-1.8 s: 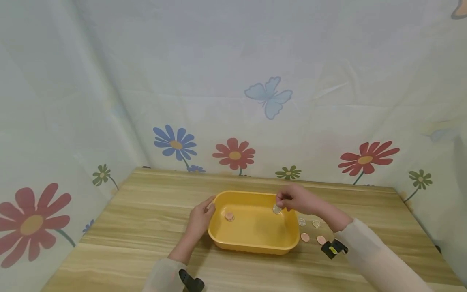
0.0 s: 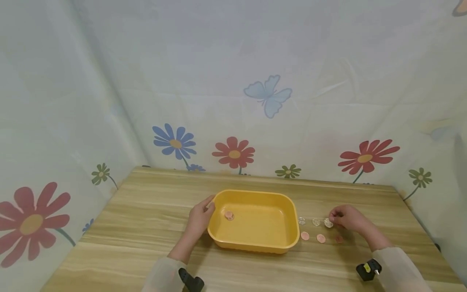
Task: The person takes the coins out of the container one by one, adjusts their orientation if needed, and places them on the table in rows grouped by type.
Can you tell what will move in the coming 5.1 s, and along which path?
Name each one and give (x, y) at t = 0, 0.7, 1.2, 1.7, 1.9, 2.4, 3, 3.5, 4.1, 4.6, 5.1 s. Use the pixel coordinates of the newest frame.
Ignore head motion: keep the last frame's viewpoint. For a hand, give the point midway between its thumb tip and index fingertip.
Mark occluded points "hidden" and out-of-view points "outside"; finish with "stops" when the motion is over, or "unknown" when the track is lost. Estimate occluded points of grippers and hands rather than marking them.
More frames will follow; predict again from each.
right hand: (323, 217) (326, 218) (326, 218) (326, 216) (323, 211) (311, 202) (289, 199) (268, 196) (243, 202) (232, 205) (229, 209)

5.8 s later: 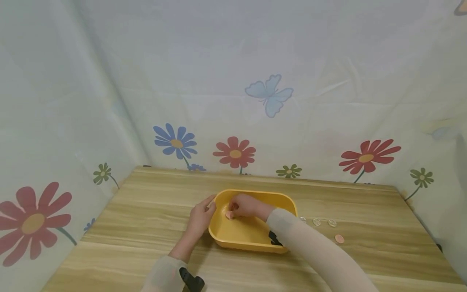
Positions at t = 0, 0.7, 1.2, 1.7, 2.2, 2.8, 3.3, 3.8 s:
copper coin: (229, 214) (232, 213) (237, 207) (244, 198) (261, 203) (280, 211) (297, 218) (313, 225)
right hand: (225, 212) (230, 209) (233, 202) (241, 193) (257, 198) (275, 207) (291, 213) (308, 220)

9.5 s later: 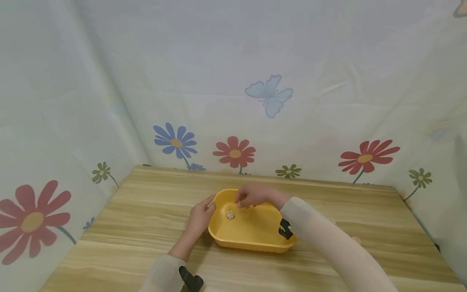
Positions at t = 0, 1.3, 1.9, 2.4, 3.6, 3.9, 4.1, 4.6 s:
silver coin: (230, 214) (230, 215) (231, 214) (233, 213) (250, 199) (263, 202) (271, 205) (293, 210)
right hand: (233, 204) (227, 213) (227, 211) (230, 209) (247, 195) (260, 197) (268, 201) (289, 206)

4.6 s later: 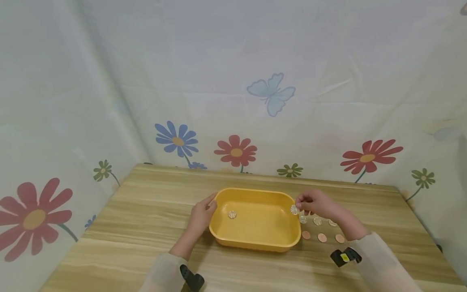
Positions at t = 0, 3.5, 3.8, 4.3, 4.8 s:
silver coin: (295, 209) (349, 223) stops
right hand: (290, 205) (343, 218) (338, 210) (310, 200) (284, 196)

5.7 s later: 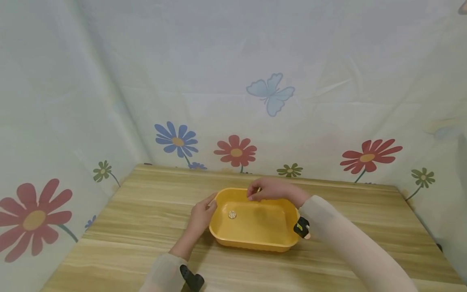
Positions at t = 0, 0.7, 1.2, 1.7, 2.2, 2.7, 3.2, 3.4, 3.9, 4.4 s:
silver coin: (232, 214) (232, 214) (232, 214) (232, 215) (234, 214) (235, 211) (240, 202) (244, 198) (261, 202) (284, 214)
right hand: (244, 198) (233, 207) (231, 210) (228, 212) (231, 210) (232, 206) (236, 197) (240, 194) (258, 197) (279, 209)

